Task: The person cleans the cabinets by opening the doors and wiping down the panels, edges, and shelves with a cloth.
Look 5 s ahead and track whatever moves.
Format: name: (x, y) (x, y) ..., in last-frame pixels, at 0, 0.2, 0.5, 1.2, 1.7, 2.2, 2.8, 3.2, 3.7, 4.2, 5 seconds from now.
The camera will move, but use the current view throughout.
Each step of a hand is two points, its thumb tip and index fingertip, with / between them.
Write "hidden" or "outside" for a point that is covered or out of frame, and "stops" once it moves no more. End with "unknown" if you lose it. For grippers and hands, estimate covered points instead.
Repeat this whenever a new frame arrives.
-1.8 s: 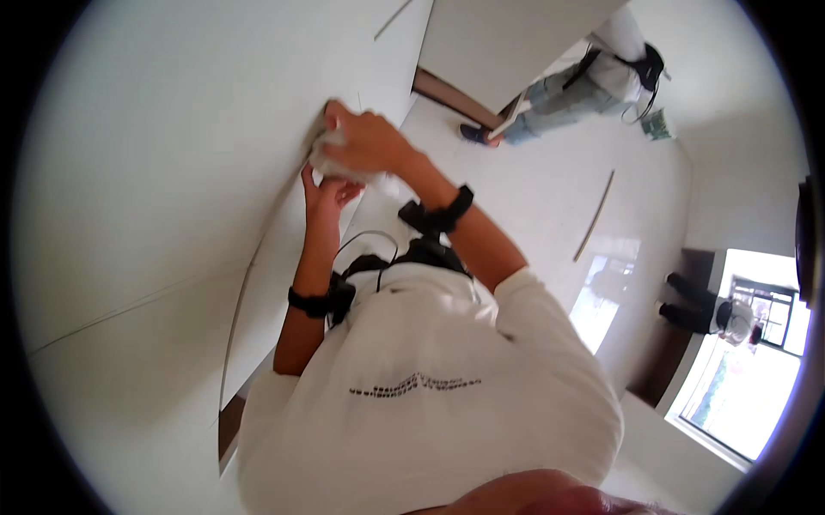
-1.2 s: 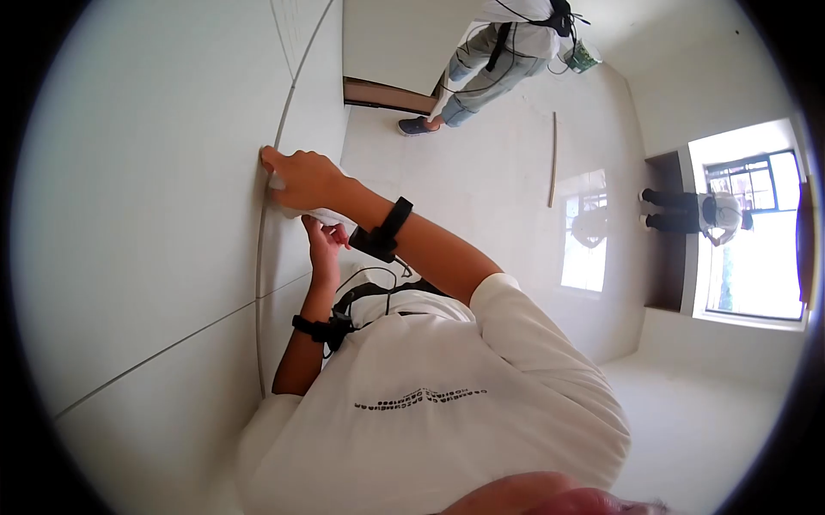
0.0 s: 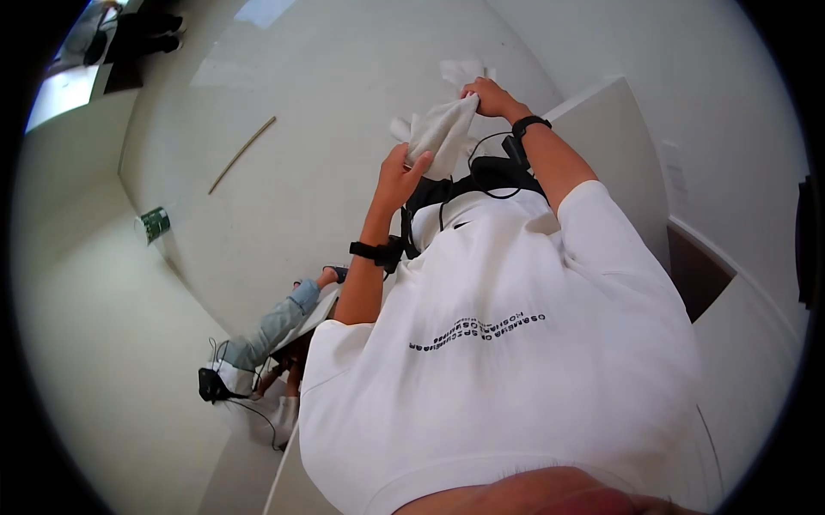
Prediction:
off-white cleaning cloth: (438, 133) (480, 168) (545, 178) (570, 144) (562, 145) (570, 113) (576, 130) (586, 162) (593, 180) (609, 208) (618, 233)
left hand: (427, 154)/(420, 152) (463, 192)/(446, 175) (514, 161)/(510, 142) (558, 129)/(563, 121) (557, 122)/(555, 120) (581, 90)/(579, 87) (595, 126)/(597, 134) (603, 169)/(608, 186) (602, 196)/(616, 212) (613, 218)/(620, 236) (618, 240)/(626, 256)
right hand: (469, 106)/(459, 94) (521, 155)/(518, 142) (574, 190)/(572, 179) (575, 192)/(588, 171) (549, 186)/(559, 178) (556, 119)/(564, 122) (561, 128)/(560, 133) (566, 136)/(554, 146) (573, 160)/(554, 166) (595, 210)/(588, 226) (602, 220)/(595, 229)

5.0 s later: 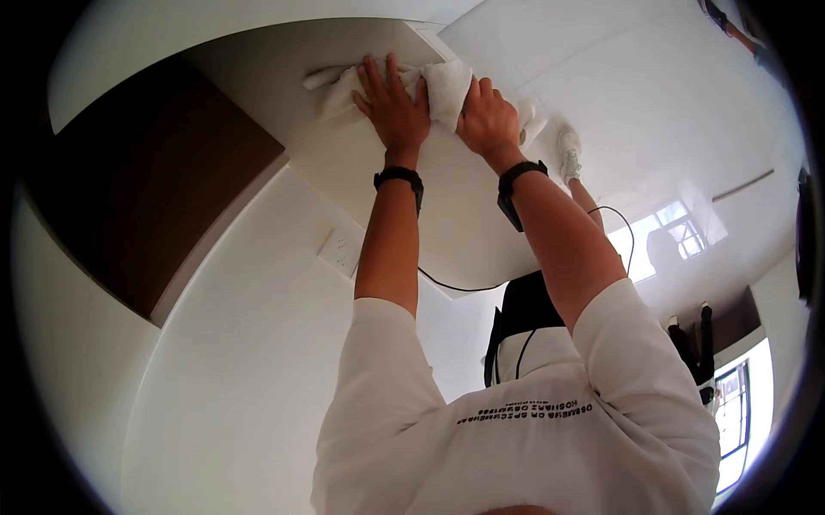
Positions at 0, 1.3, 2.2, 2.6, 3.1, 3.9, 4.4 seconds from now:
off-white cleaning cloth: (425, 93) (534, 224) (549, 202) (547, 202) (482, 152) (490, 214) (481, 140)
left hand: (422, 82)/(389, 57) (516, 246)/(484, 245) (555, 230)/(533, 189) (469, 219)/(456, 209) (458, 208)/(443, 198) (463, 215)/(442, 203) (454, 209)/(436, 198)
right hand: (463, 106)/(473, 88) (566, 235)/(566, 171) (559, 248)/(543, 211) (543, 230)/(534, 215) (473, 178)/(467, 153) (486, 226)/(484, 209) (453, 118)/(447, 109)

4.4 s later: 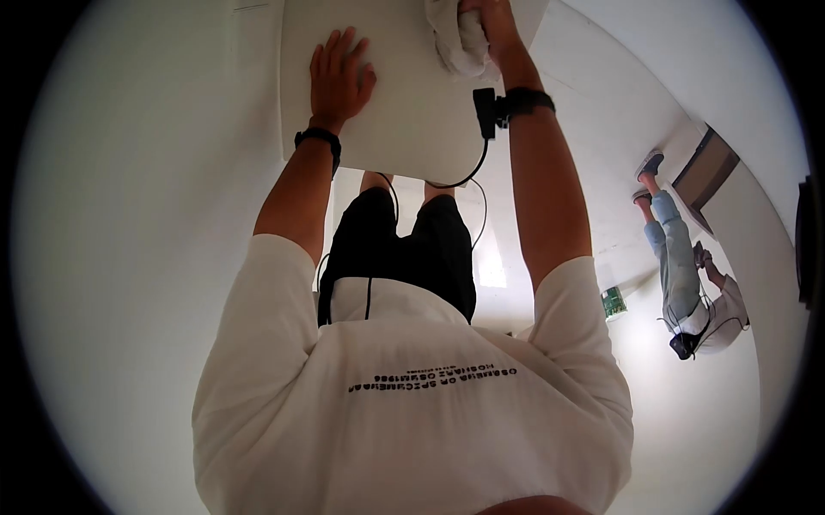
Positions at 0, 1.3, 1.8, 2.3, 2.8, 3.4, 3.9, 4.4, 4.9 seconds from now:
off-white cleaning cloth: (460, 35) (425, 131) (446, 137) (404, 152) (469, 130) (369, 169) (317, 219) (397, 220) (409, 143)
left hand: (368, 66)/(365, 42) (364, 90)/(355, 64) (435, 125)/(433, 81) (375, 141)/(335, 116) (452, 118)/(437, 92) (343, 165)/(338, 149) (299, 244)/(293, 233) (368, 221)/(367, 210) (309, 119)/(301, 106)
right hand: (466, 0)/outside (405, 148)/(429, 111) (451, 170)/(477, 150) (439, 184)/(445, 179) (517, 150)/(493, 128) (339, 188)/(357, 170) (308, 238)/(308, 217) (378, 241)/(396, 221) (391, 151)/(411, 121)

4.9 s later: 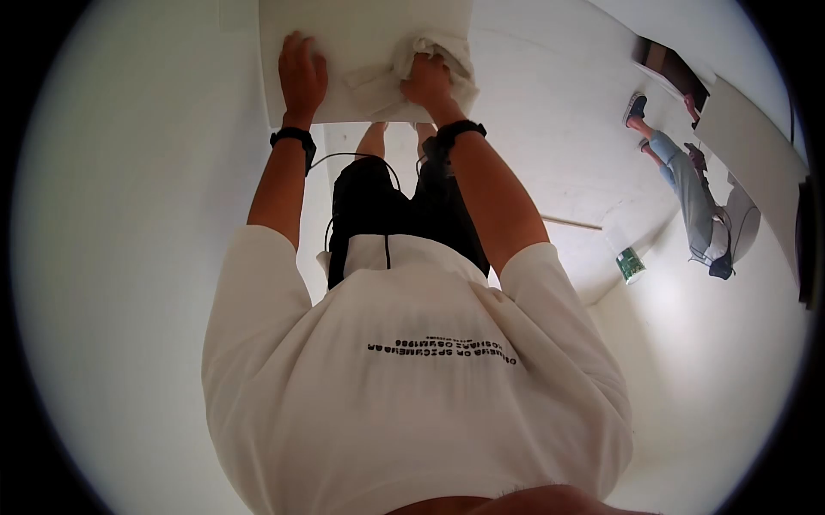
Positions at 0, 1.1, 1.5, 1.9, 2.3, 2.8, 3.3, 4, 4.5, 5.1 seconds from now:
off-white cleaning cloth: (419, 75) (376, 79) (430, 90) (463, 63) (360, 28) (408, 74) (420, 73) (443, 65) (547, 9) hidden
left hand: (320, 54)/(312, 41) (311, 38)/(301, 27) (378, 89)/(377, 73) (386, 104)/(379, 92) (363, 116)/(315, 89) (442, 137)/(395, 76) (450, 99)/(397, 50) (441, 72)/(421, 46) outside unknown
right hand: (403, 83)/(417, 55) (358, 105)/(350, 96) (414, 121)/(405, 108) (432, 80)/(426, 51) (334, 73)/(306, 24) (454, 71)/(408, 17) (463, 89)/(443, 59) (476, 33)/(475, 27) (616, 41)/outside unknown

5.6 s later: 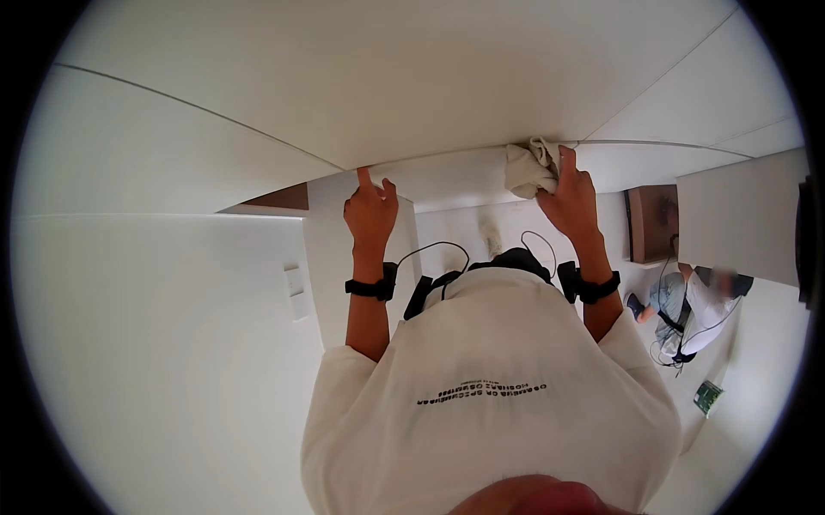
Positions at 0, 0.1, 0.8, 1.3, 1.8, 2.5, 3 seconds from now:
off-white cleaning cloth: (532, 169) (532, 175) (531, 180) (536, 176) (534, 249) (534, 336) (505, 307)
white lower cabinet door: (464, 178) (465, 177) (482, 217) (505, 250) (499, 268) (497, 224) (513, 198)
left hand: (387, 182)/(365, 162) (384, 187)/(364, 166) (409, 285)/(403, 267) (490, 340)/(471, 335) (519, 331)/(507, 312) (513, 300)/(520, 300) (496, 310)/(524, 263)
right hand: (545, 189)/(557, 150) (543, 187)/(552, 150) (550, 190)/(543, 159) (550, 177)/(540, 153) (542, 254)/(532, 234) (529, 342)/(525, 327) (507, 316)/(513, 298)

